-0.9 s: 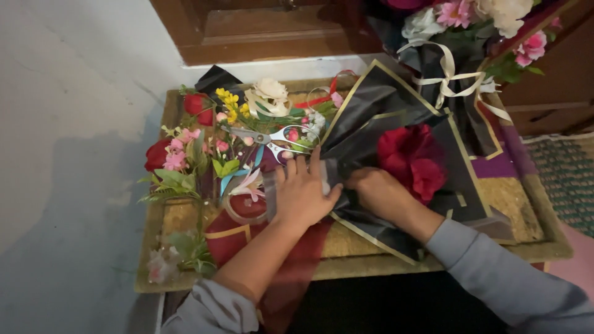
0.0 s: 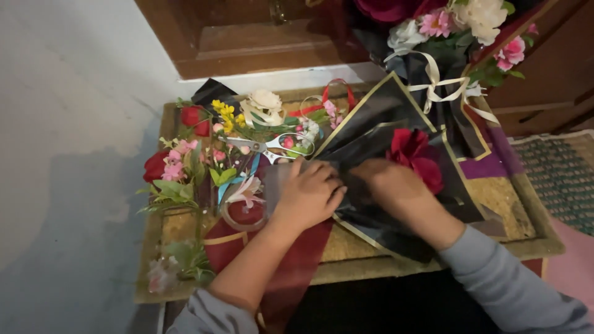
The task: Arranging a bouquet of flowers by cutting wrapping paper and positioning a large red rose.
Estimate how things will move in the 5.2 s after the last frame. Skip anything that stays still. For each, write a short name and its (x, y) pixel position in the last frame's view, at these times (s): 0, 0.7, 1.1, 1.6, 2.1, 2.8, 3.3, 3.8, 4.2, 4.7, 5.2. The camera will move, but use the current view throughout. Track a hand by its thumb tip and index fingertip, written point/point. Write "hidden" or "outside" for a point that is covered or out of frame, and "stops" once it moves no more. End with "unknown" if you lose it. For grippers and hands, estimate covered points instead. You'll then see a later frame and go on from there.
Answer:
red rose bouquet in black gold-edged wrapping: (385, 167) (378, 172) (373, 178) (362, 174) (363, 175) (359, 171) (353, 177) (361, 181) (344, 182) (343, 178) (315, 161)
left hand: (344, 188)/(337, 186) (346, 198)/(333, 154) (329, 188)/(344, 147) (357, 206)/(368, 172) (355, 208)/(364, 181) (352, 200)/(352, 180) (293, 180)/(272, 132) (298, 164)/(294, 118) (292, 154)/(270, 141) (286, 169)/(290, 142) (327, 168)/(313, 143)
right hand: (364, 181)/(353, 174) (405, 171)/(403, 159) (392, 178)/(403, 165) (379, 169)/(377, 168) (384, 188)/(375, 174) (396, 174)/(386, 164) (355, 199)/(346, 173) (385, 177)/(378, 160) (363, 159)/(362, 159) (370, 194)/(354, 180) (324, 181)/(326, 163)

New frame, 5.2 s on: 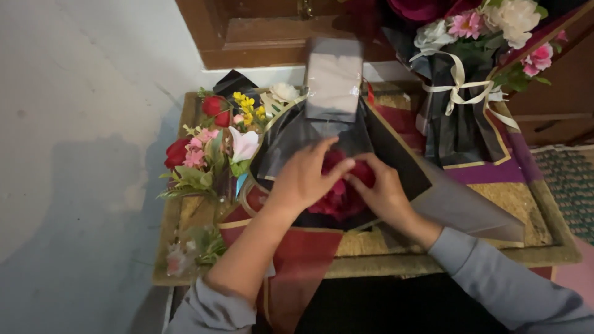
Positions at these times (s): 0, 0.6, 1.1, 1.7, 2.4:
left hand: (352, 162)/(337, 139) (345, 154)/(335, 166) (343, 148)/(338, 161) (352, 165)/(344, 157) (347, 192)/(347, 163)
right hand: (345, 176)/(348, 159) (365, 155)/(363, 157) (365, 158)/(364, 158) (352, 179)/(359, 171) (370, 183)/(364, 166)

